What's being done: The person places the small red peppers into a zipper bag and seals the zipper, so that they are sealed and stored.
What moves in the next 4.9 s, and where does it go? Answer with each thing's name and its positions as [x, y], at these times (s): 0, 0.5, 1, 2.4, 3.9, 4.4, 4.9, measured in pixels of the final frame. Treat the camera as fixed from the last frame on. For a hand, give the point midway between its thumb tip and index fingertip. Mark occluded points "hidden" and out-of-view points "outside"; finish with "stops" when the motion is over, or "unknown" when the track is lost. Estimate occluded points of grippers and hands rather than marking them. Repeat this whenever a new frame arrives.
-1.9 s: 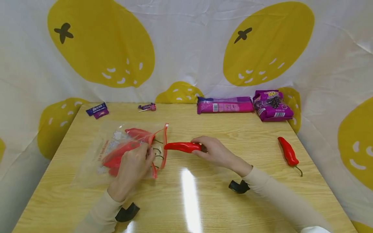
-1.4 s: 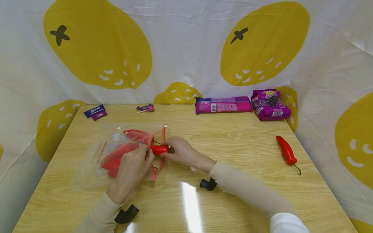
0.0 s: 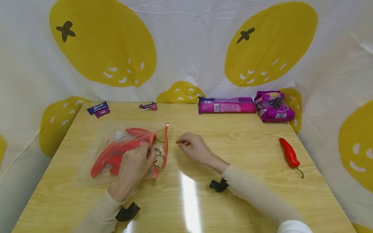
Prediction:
clear zipper bag with red seal: [122, 153] [121, 153] [121, 153] [121, 153] [121, 152] [120, 152] [133, 154]
small red pepper: [290, 153] [287, 152] [284, 151] [157, 144] hidden hidden hidden
left hand: [148, 152] [148, 153] [149, 152] [151, 154] [150, 152] [149, 153] [156, 157]
right hand: [177, 144] [271, 141] [292, 162] [162, 147] [152, 149] [186, 137] [197, 140]

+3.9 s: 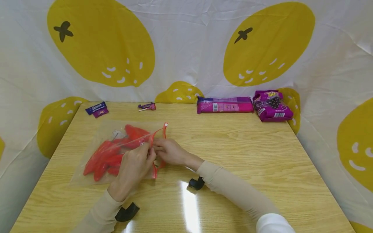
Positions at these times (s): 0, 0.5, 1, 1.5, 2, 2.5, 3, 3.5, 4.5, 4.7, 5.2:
clear zipper bag with red seal: [119, 153] [119, 152] [131, 154] [147, 163] [167, 165] [186, 161] [183, 157] [182, 148] [185, 154] [187, 166] [187, 170]
left hand: [149, 153] [148, 153] [155, 157] [164, 165] [164, 160] [180, 172] [183, 192] [151, 159] [173, 136] [200, 144] [208, 147]
right hand: [151, 149] [185, 137] [196, 140] [195, 155] [199, 151] [218, 142] [222, 139] [229, 137] [219, 136] [209, 144] [210, 148]

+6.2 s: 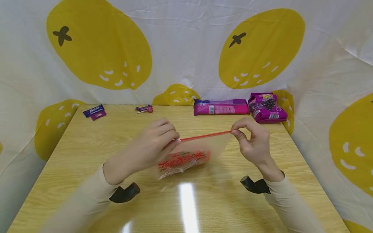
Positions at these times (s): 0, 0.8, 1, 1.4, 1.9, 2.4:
clear zipper bag with red seal: [188, 154] [195, 147] [194, 148] [193, 145] [195, 154] [212, 152]
left hand: [178, 142] [148, 140] [147, 140] [149, 138] [156, 153] [172, 149]
right hand: [233, 131] [252, 121] [252, 120] [244, 116] [215, 139] [237, 132]

